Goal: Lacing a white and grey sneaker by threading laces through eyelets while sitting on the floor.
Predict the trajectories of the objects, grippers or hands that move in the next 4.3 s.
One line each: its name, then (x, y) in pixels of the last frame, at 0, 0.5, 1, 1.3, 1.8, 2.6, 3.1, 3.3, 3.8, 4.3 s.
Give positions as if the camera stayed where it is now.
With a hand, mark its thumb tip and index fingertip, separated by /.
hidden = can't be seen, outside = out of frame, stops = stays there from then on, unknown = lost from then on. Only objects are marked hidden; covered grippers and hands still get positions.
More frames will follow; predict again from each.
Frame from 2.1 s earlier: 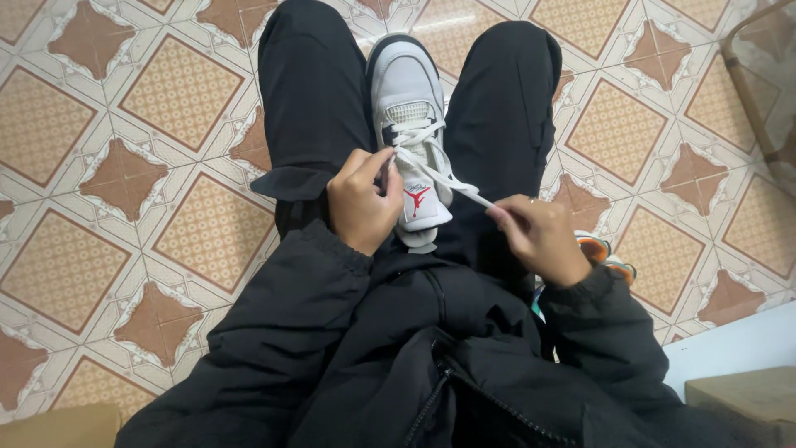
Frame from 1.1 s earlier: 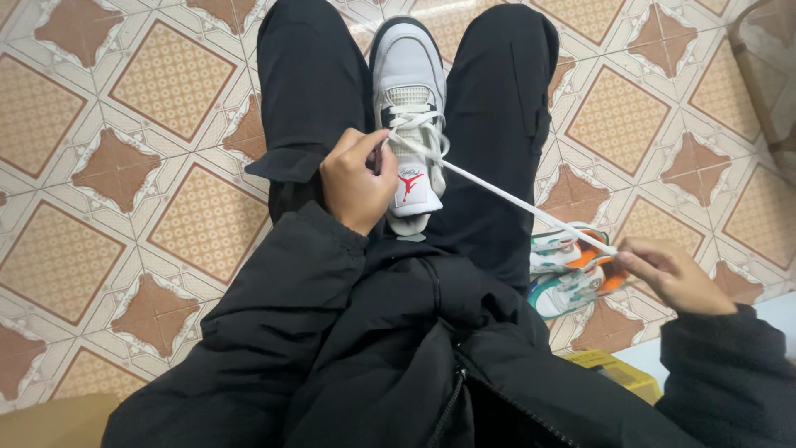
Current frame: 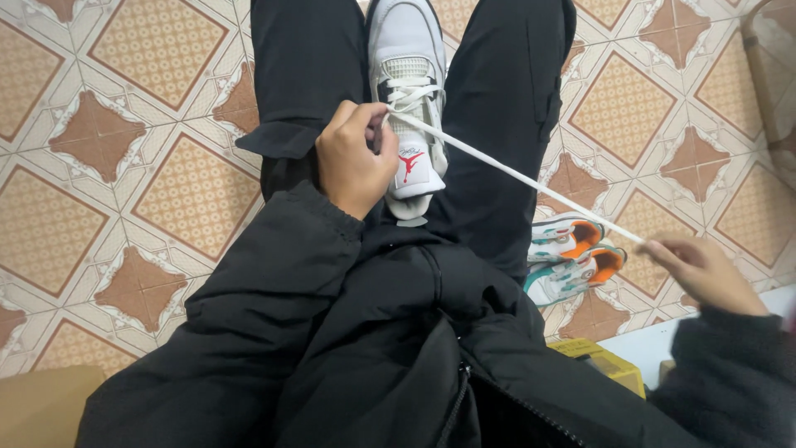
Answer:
white shoelace: (473, 152) (420, 109) (399, 107) (404, 109) (397, 107) (416, 113) (430, 123) (437, 129) (444, 140) (414, 139)
left hand: (382, 127)/(389, 111) (390, 129)/(396, 111) (388, 130)/(396, 112) (390, 130)/(395, 112) (388, 130)/(395, 110) (389, 128)/(395, 109) (390, 126)/(392, 110) (392, 126)/(396, 111) (394, 128)/(398, 112) (418, 129)/(422, 121)
right hand: (649, 246)/(639, 253) (440, 121)/(444, 111) (413, 107)/(418, 111) (416, 117)/(417, 107) (406, 95)/(412, 99) (440, 109)/(444, 82) (464, 147)/(477, 156) (481, 158)/(483, 176) (505, 189)/(505, 212) (421, 226)/(435, 224)

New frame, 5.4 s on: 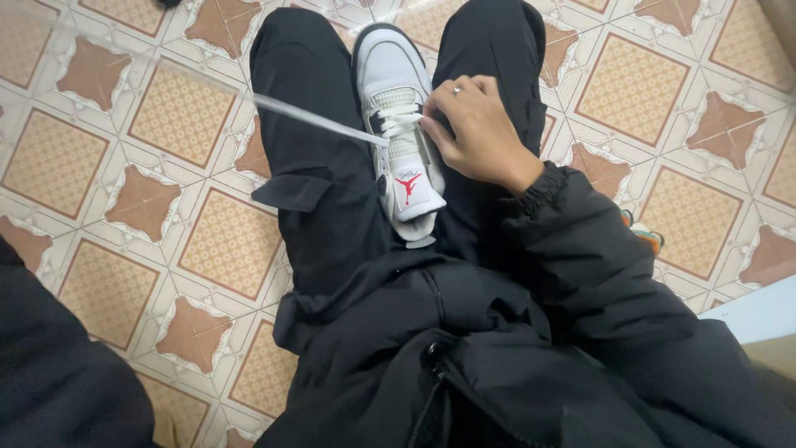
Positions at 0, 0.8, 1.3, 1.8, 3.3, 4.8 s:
white shoelace: hidden (413, 132) (438, 146) (425, 147) (395, 134) (417, 185)
right hand: (423, 121)/(432, 117) (446, 167)/(444, 151) (482, 179)/(474, 174) (449, 193)/(451, 221) (661, 159)/(666, 161) (698, 144)/(688, 137)

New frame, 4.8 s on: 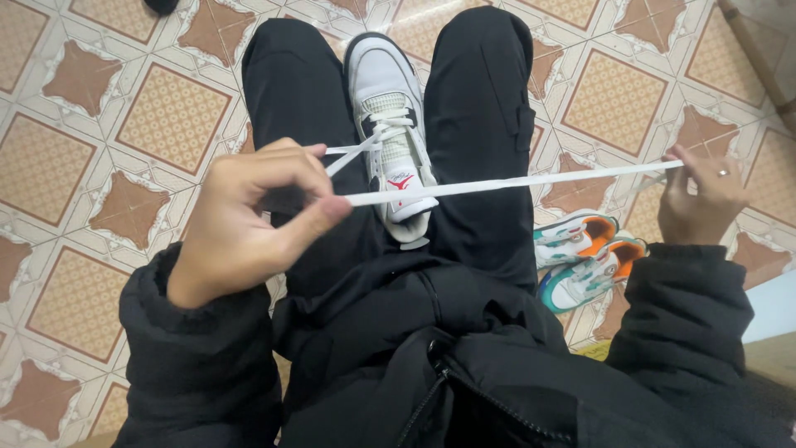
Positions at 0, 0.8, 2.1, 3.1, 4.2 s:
white shoelace: (410, 192) (381, 170) (369, 141) (403, 119) (378, 121)
left hand: (351, 202)/(332, 217) (199, 177)/(216, 203) (261, 210)/(260, 221) (401, 130)/(396, 128) (409, 171)/(403, 141)
right hand: (679, 154)/(670, 147) (633, 157)/(630, 144) (427, 98)/(432, 99) (424, 110)/(423, 108) (420, 110)/(415, 106)

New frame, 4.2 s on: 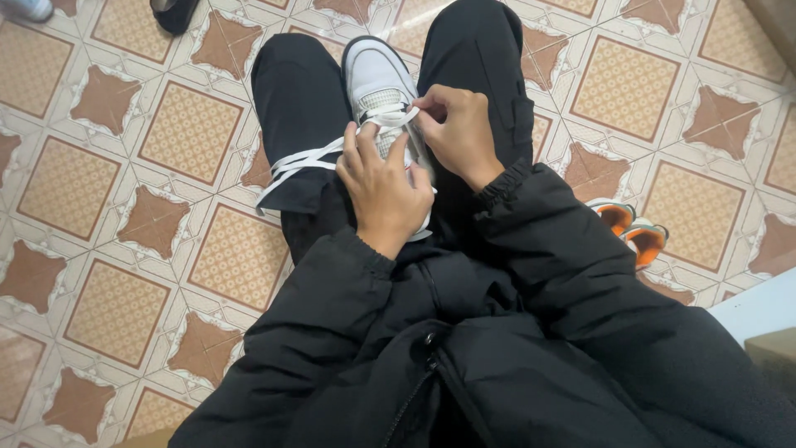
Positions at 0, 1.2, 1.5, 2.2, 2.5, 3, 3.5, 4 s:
white shoelace: (379, 123) (375, 117) (381, 116) (387, 109) (391, 103) (390, 111) (397, 109) (385, 122)
left hand: (412, 170)/(404, 140) (409, 171)/(414, 130) (404, 159)/(409, 127) (415, 128)/(411, 128) (416, 124)/(415, 126) (407, 132)/(401, 134) (416, 128)/(407, 133) (399, 150)/(392, 157)
right hand: (420, 110)/(414, 106) (415, 115)/(418, 123) (408, 125)/(415, 124) (421, 132)/(418, 124) (422, 129)/(422, 121) (417, 130)/(415, 124) (422, 131)/(418, 125) (415, 130)/(416, 125)

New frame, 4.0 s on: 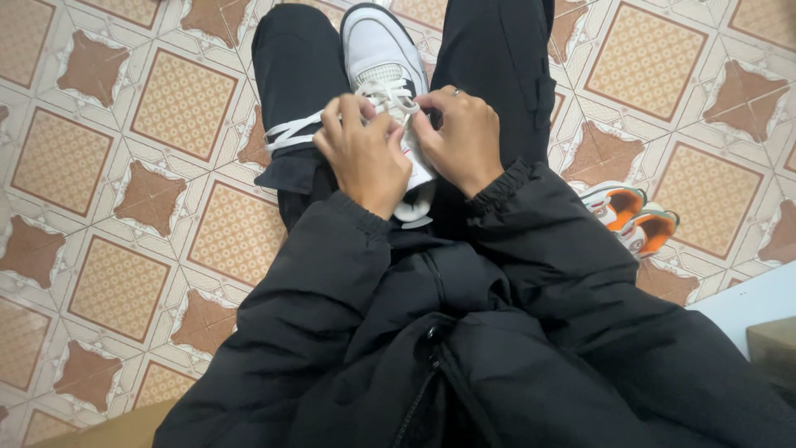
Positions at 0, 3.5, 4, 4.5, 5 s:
white and grey sneaker: (391, 107) (399, 112) (409, 114) stops
white shoelace: (384, 100) hidden (362, 154) (421, 150) (411, 145)
right hand: (417, 109)/(418, 103) (414, 106)/(410, 100) (380, 128)/(387, 131) (458, 135)/(439, 142) (439, 208)/(432, 207)

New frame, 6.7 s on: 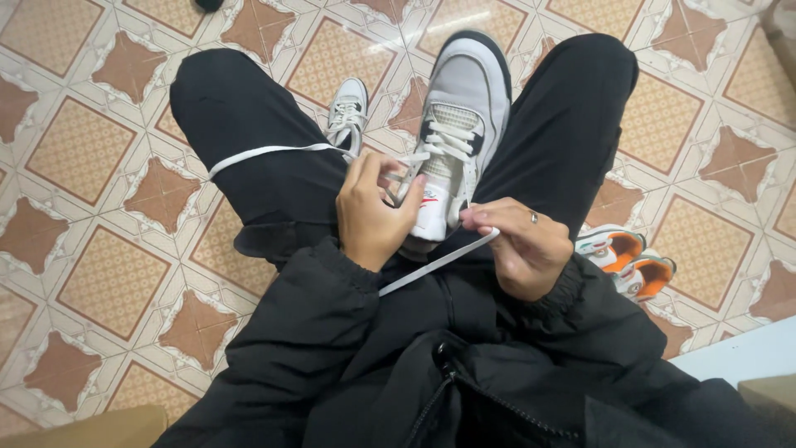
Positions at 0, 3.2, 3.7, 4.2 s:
white and grey sneaker: (454, 141) (437, 151) stops
white shoelace: (440, 152) (444, 169) (440, 167) (444, 162)
left hand: (422, 179)/(394, 171) (286, 46)/(288, 44) (281, 122)/(289, 85) (393, 196)/(377, 192)

